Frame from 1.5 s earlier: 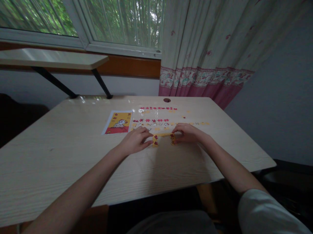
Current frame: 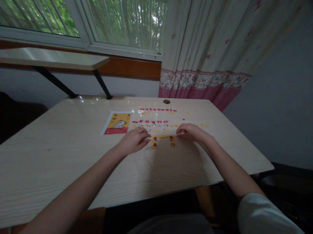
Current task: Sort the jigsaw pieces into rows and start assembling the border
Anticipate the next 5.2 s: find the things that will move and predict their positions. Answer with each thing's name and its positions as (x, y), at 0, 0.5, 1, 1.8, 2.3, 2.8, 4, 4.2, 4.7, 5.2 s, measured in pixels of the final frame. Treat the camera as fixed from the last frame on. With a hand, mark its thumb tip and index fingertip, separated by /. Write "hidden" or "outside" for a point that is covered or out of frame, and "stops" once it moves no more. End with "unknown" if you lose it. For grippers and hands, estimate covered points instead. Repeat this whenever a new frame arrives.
yellow jigsaw piece with dark oval marking: (143, 115) (143, 115) (143, 115) (143, 115) (143, 115) (141, 115) (156, 135) (155, 135) (156, 137) (155, 150)
left hand: (149, 140)/(151, 138) (149, 140)/(151, 138) (150, 142)/(152, 139) (150, 141)/(152, 140) (150, 141)/(152, 140) (149, 141)/(152, 140) (155, 137)/(154, 140) (154, 135)/(153, 138) (153, 137)/(154, 137) (153, 146)/(154, 139)
right hand: (180, 135)/(178, 135) (176, 143)/(174, 139) (176, 139)/(174, 138) (187, 116)/(182, 116) (165, 116)/(163, 116) (143, 115)/(143, 114) (159, 137)/(159, 135) (159, 140)/(158, 134) (160, 142)/(160, 139) (157, 152)/(157, 149)

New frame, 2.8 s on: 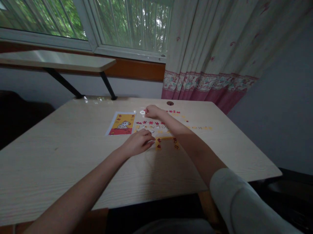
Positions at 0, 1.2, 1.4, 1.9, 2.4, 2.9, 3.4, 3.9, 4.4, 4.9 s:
yellow jigsaw piece with dark oval marking: (145, 116) (161, 137) (160, 137) (161, 139) (159, 152) stops
left hand: (153, 142)/(155, 142) (159, 139)/(158, 142) (158, 137)/(157, 140) (157, 139)/(158, 139) (156, 148)/(158, 141) (157, 148)/(158, 141) (156, 148)/(157, 141) (158, 148)/(159, 139) stops
right hand: (147, 116)/(147, 116) (163, 139)/(162, 137) (163, 142)/(162, 136) (164, 144)/(164, 141) (161, 154)/(160, 151) (161, 156)/(159, 152) (161, 155)/(159, 153) (179, 142)/(176, 137) (177, 147)/(174, 139) (178, 145)/(176, 144)

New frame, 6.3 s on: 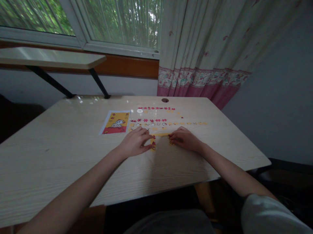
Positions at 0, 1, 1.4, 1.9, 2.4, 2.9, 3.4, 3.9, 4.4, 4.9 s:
yellow jigsaw piece with red spot: (182, 118) (182, 118) (181, 117) (174, 126) (162, 138) (160, 136) (162, 139) (175, 149) (173, 149) (172, 150)
left hand: (154, 146)/(154, 139) (147, 138)/(148, 137) (147, 137)/(148, 137) (152, 141)/(154, 141) (158, 140)/(159, 140) (157, 138)/(158, 141) (159, 140)/(159, 143) (149, 133)/(150, 135) stops
right hand: (172, 142)/(171, 141) (182, 118)/(183, 118) (182, 119)/(181, 117) (175, 129)/(173, 126) (164, 140)/(166, 136) (165, 139)/(164, 136) (165, 142)/(165, 139) (178, 150)/(178, 147) (177, 151)/(176, 147) (175, 151)/(174, 149)

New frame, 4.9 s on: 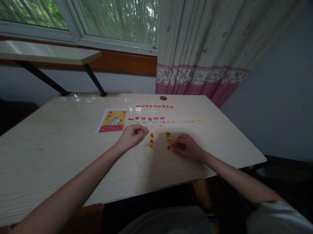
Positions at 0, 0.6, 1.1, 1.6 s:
right hand: (173, 149)/(172, 147) (173, 149)/(172, 147) (174, 147)/(173, 145) (178, 113)/(177, 113)

